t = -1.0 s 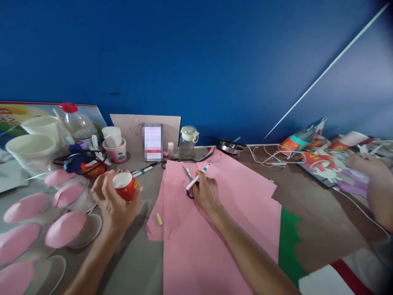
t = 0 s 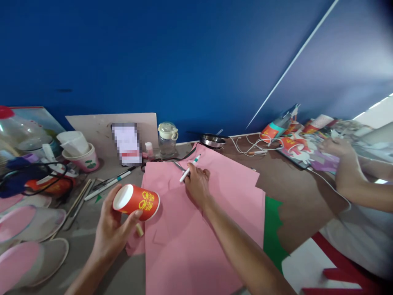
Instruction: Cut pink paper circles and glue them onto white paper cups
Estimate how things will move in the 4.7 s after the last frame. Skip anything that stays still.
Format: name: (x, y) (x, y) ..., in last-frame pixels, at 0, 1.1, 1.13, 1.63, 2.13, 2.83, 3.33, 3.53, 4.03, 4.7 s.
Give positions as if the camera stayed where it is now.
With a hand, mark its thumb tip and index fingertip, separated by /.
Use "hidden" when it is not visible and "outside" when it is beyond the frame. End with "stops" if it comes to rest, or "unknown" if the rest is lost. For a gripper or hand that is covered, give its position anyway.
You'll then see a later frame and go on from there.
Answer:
red paper cup: (137, 202) (178, 196) (178, 196) (178, 197) (178, 198) (177, 199) (183, 206) (187, 211) (189, 213) (187, 215)
white marker with green band: (190, 169) (196, 163) (196, 163) (195, 163) (196, 164) (195, 164) (196, 164) (196, 164) (195, 163) (197, 165)
left hand: (140, 207)/(121, 184) (179, 202)/(169, 180) (179, 202)/(169, 180) (178, 205)/(169, 181) (171, 202)/(164, 177) (177, 209)/(170, 184) (180, 217)/(174, 190) (183, 221)/(183, 195) (184, 224)/(184, 196) (187, 228)/(186, 198)
right hand: (190, 175)/(186, 164) (192, 166)/(194, 156) (192, 166)/(194, 156) (191, 166)/(194, 155) (193, 169)/(194, 156) (191, 168)/(194, 157) (190, 168)/(195, 157) (190, 167)/(194, 156) (190, 167)/(193, 156) (193, 169)/(195, 158)

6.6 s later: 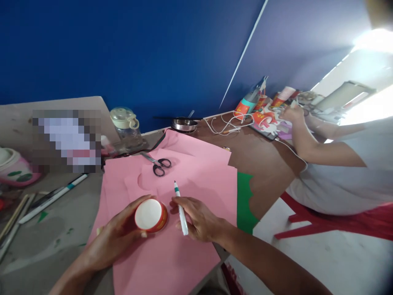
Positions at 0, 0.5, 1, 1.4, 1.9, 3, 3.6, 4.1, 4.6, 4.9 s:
white marker with green band: (181, 210) (183, 206) (183, 207) (179, 211) (179, 214) (181, 210) (181, 210) (199, 205) (186, 283) (157, 288)
left hand: (149, 228)/(148, 197) (144, 231)/(146, 201) (144, 230)/(145, 200) (149, 236)/(154, 200) (149, 238)/(156, 200) unknown
right hand: (178, 224)/(172, 202) (177, 224)/(174, 197) (178, 222)/(174, 198) (179, 225)/(172, 202) (177, 228)/(170, 205) (178, 224)/(172, 203) (178, 223)/(173, 202) (196, 227)/(191, 198) outside/(169, 284) outside/(136, 283)

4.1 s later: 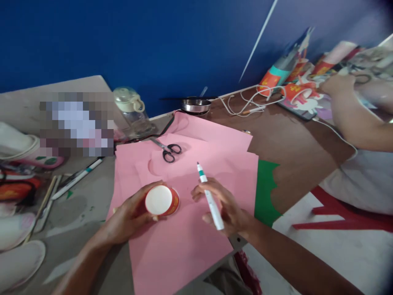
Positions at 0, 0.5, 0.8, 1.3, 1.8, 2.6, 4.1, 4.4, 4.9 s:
white marker with green band: (210, 197) (193, 281) (165, 273) (164, 255) (169, 256) (195, 233) (193, 231) (199, 209) (204, 195)
right hand: (205, 219)/(201, 188) outside/(175, 275) (158, 279)/(144, 266) (155, 253)/(147, 247) (163, 254)/(153, 249) (191, 229)/(180, 229) (186, 227)/(178, 228) (190, 207)/(185, 211) (196, 192)/(190, 193)

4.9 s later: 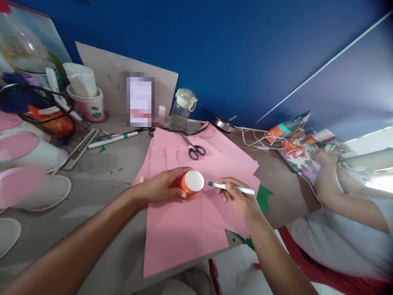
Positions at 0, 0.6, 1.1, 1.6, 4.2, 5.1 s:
white marker with green band: (231, 188) (243, 172) (212, 144) (193, 153) (168, 152) (199, 155)
right hand: (226, 183)/(217, 184) (242, 174)/(233, 173) (210, 142)/(210, 145) (188, 154)/(190, 158) (173, 173)/(166, 174) (192, 162)/(192, 166)

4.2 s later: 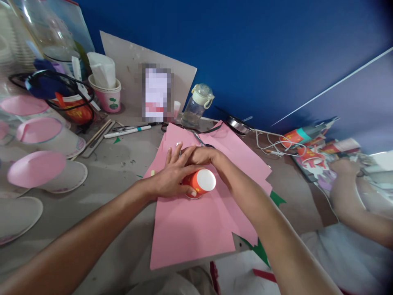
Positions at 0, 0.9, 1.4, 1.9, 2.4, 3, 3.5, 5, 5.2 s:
red paper cup: (202, 182) (203, 182) (201, 181) (168, 137) (159, 135) (152, 132) (142, 129) (133, 130) (133, 130)
white marker with green band: (179, 148) (211, 154) (235, 175) (236, 160) (202, 161) (196, 164) (197, 165) (215, 157) (213, 158)
pink paper piece with cut-outs: (194, 173) (194, 173) (194, 173) (194, 173) (194, 173) (194, 173) (194, 173) (187, 157) (187, 153)
left hand: (200, 196)/(205, 167) (200, 196)/(205, 169) (197, 192)/(203, 169) (172, 140)/(162, 125) (165, 141)/(153, 121) (158, 140)/(141, 118) (150, 137)/(130, 115) (177, 154)/(173, 160) (177, 149)/(172, 156)
right hand: (183, 170)/(176, 170) (204, 160)/(203, 164) (228, 177)/(224, 178) (231, 159)/(225, 152) (200, 166)/(196, 155) (196, 167)/(190, 158) (198, 173)/(189, 161) (206, 161)/(210, 149) (205, 163)/(209, 148)

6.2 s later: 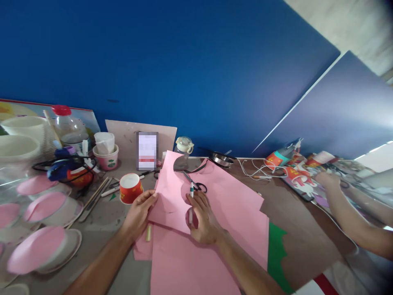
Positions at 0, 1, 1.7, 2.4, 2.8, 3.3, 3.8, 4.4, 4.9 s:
white marker with green band: (191, 202) (188, 195) (191, 200) (172, 211) (146, 228) (143, 229) (173, 214) (189, 195) (184, 198)
pink paper piece with cut-outs: (171, 197) (169, 195) (163, 189) (163, 188) (164, 192) (164, 191) (169, 190) (170, 183) (170, 183)
pale yellow marker cap: (149, 233) (149, 233) (149, 233) (149, 233) (152, 230) (155, 227) (160, 223) (174, 202) (165, 196)
left hand: (160, 193)/(158, 195) (159, 192)/(156, 191) (152, 188)/(148, 185) (158, 192)/(152, 176) (158, 193)/(148, 174) (158, 195)/(147, 174) (162, 198)/(159, 181) (170, 208)/(173, 196) (165, 196)/(166, 195)
right hand: (190, 221)/(185, 195) (176, 228)/(184, 212) (187, 216)/(183, 200) (172, 235)/(161, 221) (146, 250)/(139, 247) (144, 251)/(134, 240) (163, 231)/(159, 213) (175, 209)/(180, 191) (173, 213)/(178, 191)

